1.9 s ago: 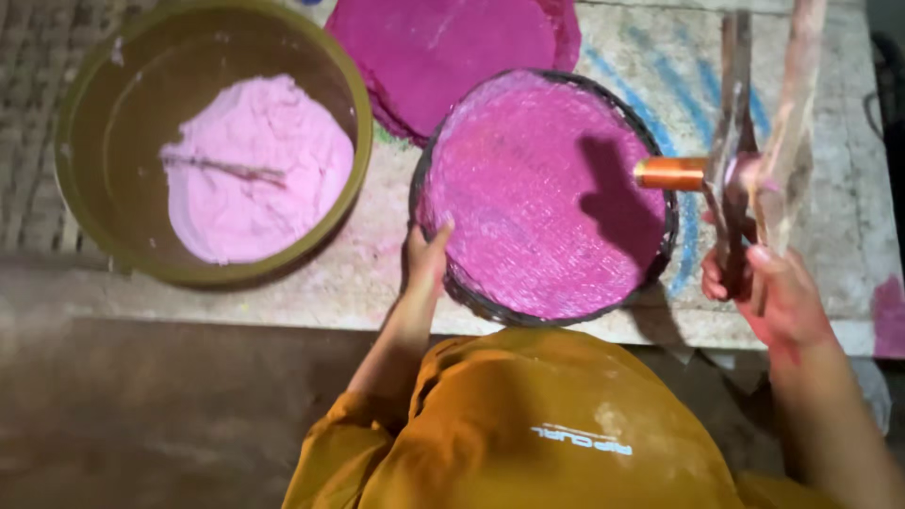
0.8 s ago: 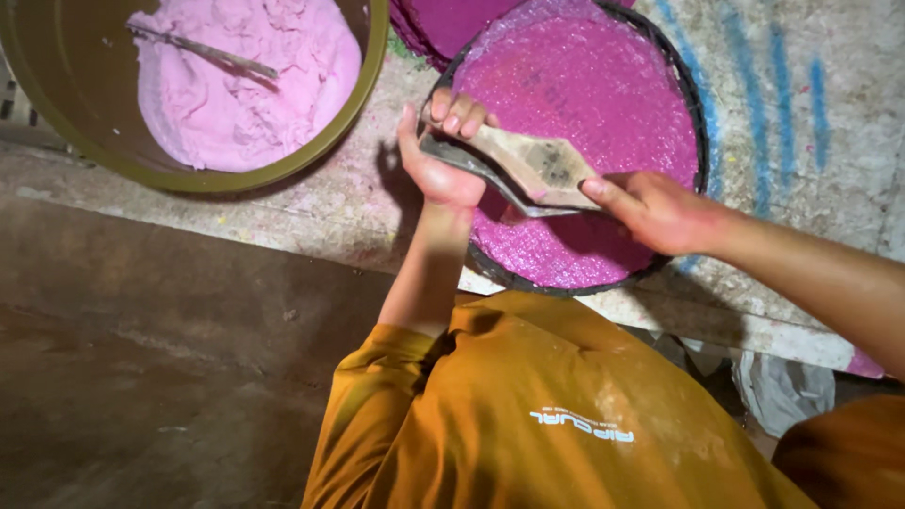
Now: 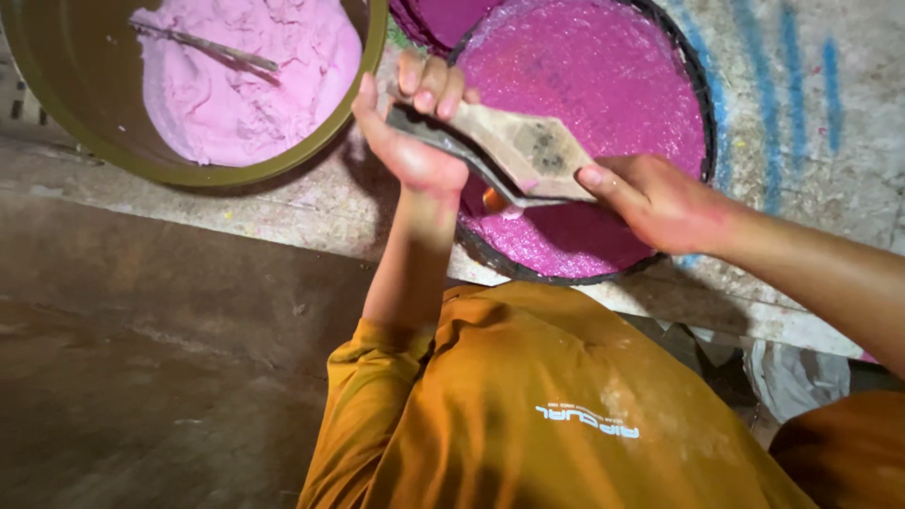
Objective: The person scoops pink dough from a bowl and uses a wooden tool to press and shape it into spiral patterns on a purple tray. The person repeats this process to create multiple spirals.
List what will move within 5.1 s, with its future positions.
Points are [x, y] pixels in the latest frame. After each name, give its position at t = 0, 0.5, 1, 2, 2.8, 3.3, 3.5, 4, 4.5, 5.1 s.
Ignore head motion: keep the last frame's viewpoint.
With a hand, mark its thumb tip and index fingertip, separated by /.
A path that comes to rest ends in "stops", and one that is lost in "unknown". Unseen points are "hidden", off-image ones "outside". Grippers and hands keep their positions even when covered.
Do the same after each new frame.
wooden dough press with copper nozzle: [520, 156] [538, 131] [572, 173] [566, 182] [648, 173] [694, 122] [698, 137] [724, 173] stops
left hand: [366, 79]/[408, 95] [388, 40]/[428, 60] [424, 89]/[457, 110] [421, 99]/[453, 119] [556, 132]/[581, 141] [549, 169]/[559, 125] [530, 187]/[554, 126] [521, 199]/[552, 167] [516, 193]/[535, 175] [512, 192]/[529, 179]
right hand: [591, 170]/[588, 194] [605, 140]/[615, 183] [634, 182]/[647, 239] [635, 195]/[654, 245] [720, 193]/[720, 245] [741, 156]/[723, 204] [753, 183]/[715, 223] [784, 224]/[715, 245] [786, 232]/[713, 248] [786, 233]/[710, 242]

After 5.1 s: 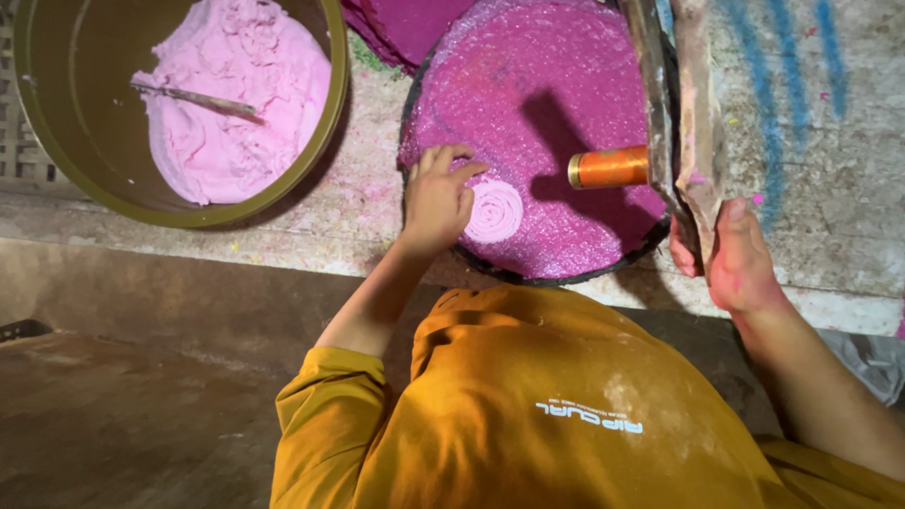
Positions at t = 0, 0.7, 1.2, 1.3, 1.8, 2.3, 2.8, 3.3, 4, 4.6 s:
wooden dough press with copper nozzle: [679, 141] [576, 151] [518, 443] [473, 438] [133, 203] outside outside outside outside [4, 131]
thin wooden scooping stick: [195, 98] [195, 98] [195, 98] [195, 98] [195, 98] [221, 59] [230, 124] [302, 106] [219, 88] [275, 125]
left hand: [465, 190]/[481, 175] [547, 188]/[556, 116] [504, 430]/[520, 392] [454, 407]/[479, 377] [160, 259]/[150, 244] outside outside outside outside [56, 147]/outside
right hand: [745, 203]/[675, 220] [650, 229]/[665, 195] [605, 442]/[611, 385] [584, 414]/[590, 373] [137, 73]/[25, 49] [107, 83]/[133, 83] [110, 189]/[106, 172] [143, 157]/[145, 156] [55, 165]/[1, 133] [144, 185]/[107, 151]

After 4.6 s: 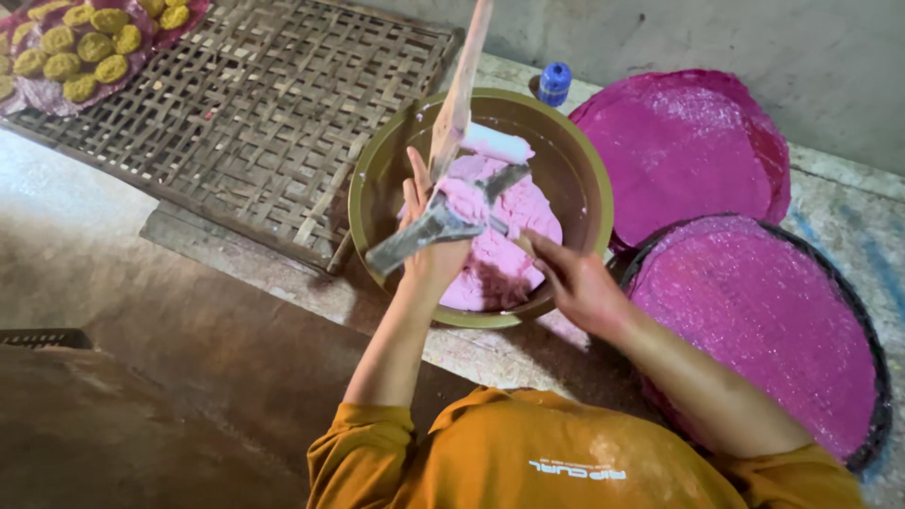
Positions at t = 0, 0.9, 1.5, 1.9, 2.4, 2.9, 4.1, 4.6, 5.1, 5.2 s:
wooden dough press with copper nozzle: [452, 191] [534, 245] [497, 217] [506, 223] [462, 219] [449, 228] [465, 224] [648, 249] [770, 349] [767, 362]
thin wooden scooping stick: [520, 240] [673, 321] [630, 252] [572, 269] [552, 265] [520, 260] [538, 246] [526, 179] stops
left hand: [471, 210]/[442, 168] [485, 239]/[503, 197] [478, 219]/[462, 172] [495, 228]/[479, 178] [475, 255]/[478, 222] [456, 256]/[454, 234] [480, 253]/[462, 209] [600, 304]/[602, 255] [744, 379]/[738, 352] [755, 393]/[759, 371]
right hand: [537, 258]/[526, 227] [575, 308]/[566, 285] [585, 334]/[575, 320] [632, 290]/[585, 253] [655, 275]/[600, 233] [587, 271]/[552, 240] [621, 263]/[583, 231] [784, 200]/[716, 120] [868, 410]/[903, 375] [833, 410]/[859, 373]

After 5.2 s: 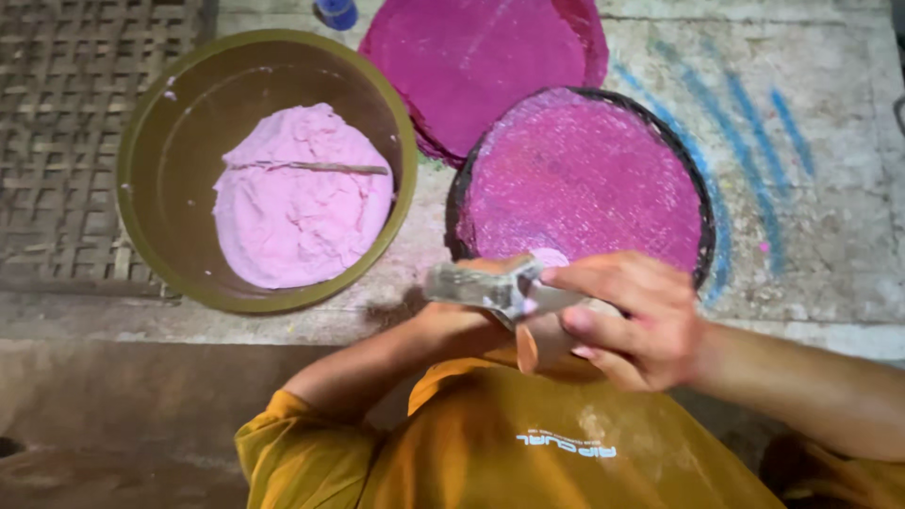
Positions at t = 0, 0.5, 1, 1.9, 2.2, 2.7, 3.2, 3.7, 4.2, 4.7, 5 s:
wooden dough press with copper nozzle: [530, 300] [593, 225] [650, 204] [549, 213] [527, 205] [540, 194] [574, 184] [556, 221] [565, 167] [527, 225] [591, 220]
round purple tray with black rim: [580, 209] [580, 209] [569, 194] [589, 205] stops
left hand: [545, 320]/[544, 297] [518, 265]/[555, 184] [472, 218]/[435, 184] [439, 144]/[453, 136] [404, 133]/[424, 130] [406, 108]/[430, 105] [448, 103]/[479, 95] [426, 136]/[453, 139] [431, 79]/[460, 82] [397, 148]/[420, 143] [464, 134]/[497, 126]
right hand: [576, 338]/[569, 311] [664, 319]/[609, 265] [717, 267]/[646, 248] [614, 227]/[610, 279] [597, 228]/[592, 279] [607, 216]/[605, 265] [649, 202]/[635, 248] [631, 233]/[628, 292] [626, 183]/[636, 227] [599, 234]/[606, 292] [668, 232]/[660, 282]

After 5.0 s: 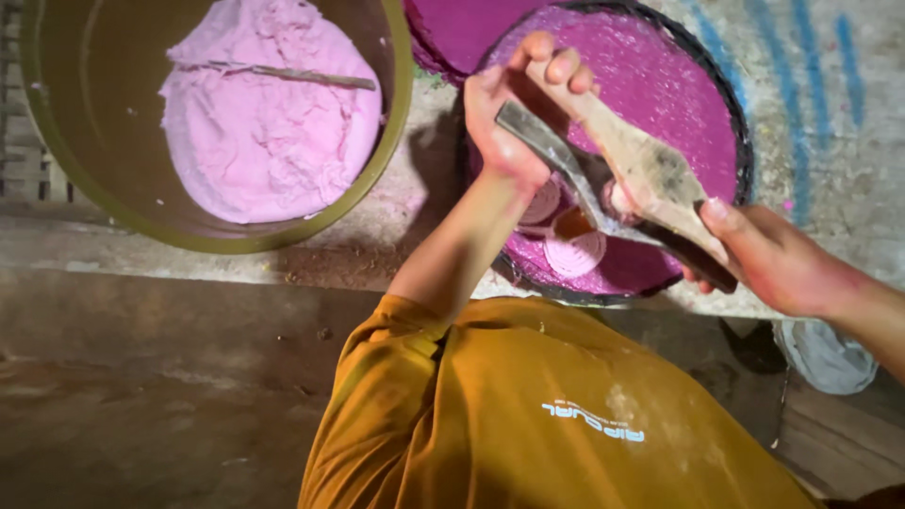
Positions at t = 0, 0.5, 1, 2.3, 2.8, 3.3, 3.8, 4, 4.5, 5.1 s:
wooden dough press with copper nozzle: [629, 187] [710, 221] [692, 179] [723, 187] [761, 184] [765, 177] [765, 169] [706, 168] [577, 133] [553, 137]
left hand: [493, 69]/[536, 62] [590, 75]/[641, 79] [579, 50]/[634, 67] [566, 190]/[573, 153] [478, 105]/[496, 56] [354, 99]/[331, 65] [490, 151]/[483, 127] [489, 187]/[451, 152] [422, 40]/[468, 56] [389, 48]/[437, 68]
right hand: [712, 205]/[688, 257] [807, 263]/[740, 292] [783, 209]/[728, 265] [784, 237]/[695, 220] [815, 246]/[711, 234] [823, 244]/[722, 233] [819, 233]/[718, 219] [768, 212]/[690, 227] [646, 140]/[632, 191] [619, 152]/[620, 185]

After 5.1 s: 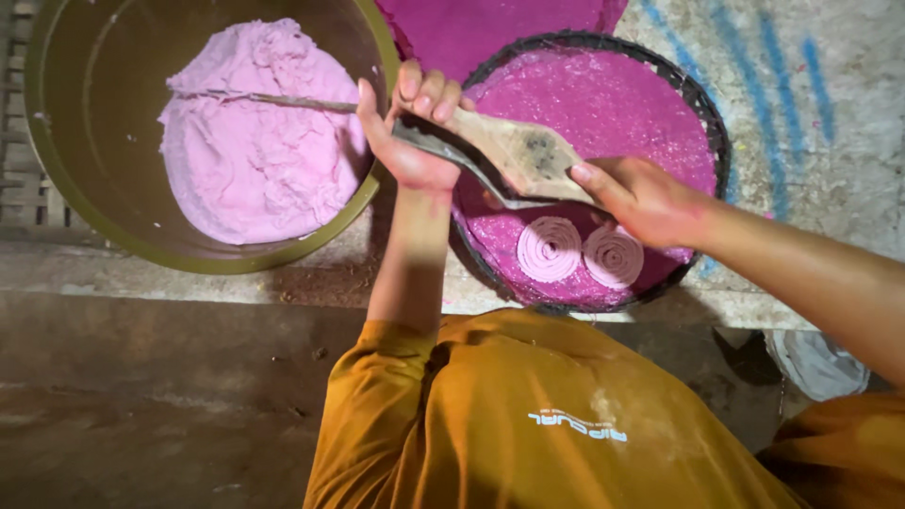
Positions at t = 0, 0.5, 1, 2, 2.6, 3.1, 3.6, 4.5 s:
wooden dough press with copper nozzle: [520, 158] [516, 142] [543, 120] [500, 129] [585, 127] [610, 120] [559, 95] [579, 53]
left hand: [362, 85]/[408, 101] [345, 59]/[398, 76] [380, 30]/[429, 48] [321, 41]/[373, 57] [440, 32]/[479, 51] [467, 15]/[550, 14] outside/[471, 20] [484, 135]/[473, 101]
right hand: [583, 169]/[590, 200] [588, 150]/[594, 193] [616, 124]/[624, 174] [572, 135]/[587, 186] [661, 133]/[677, 192] [682, 138]/[676, 170] [616, 112]/[620, 150] [639, 79]/[609, 112]

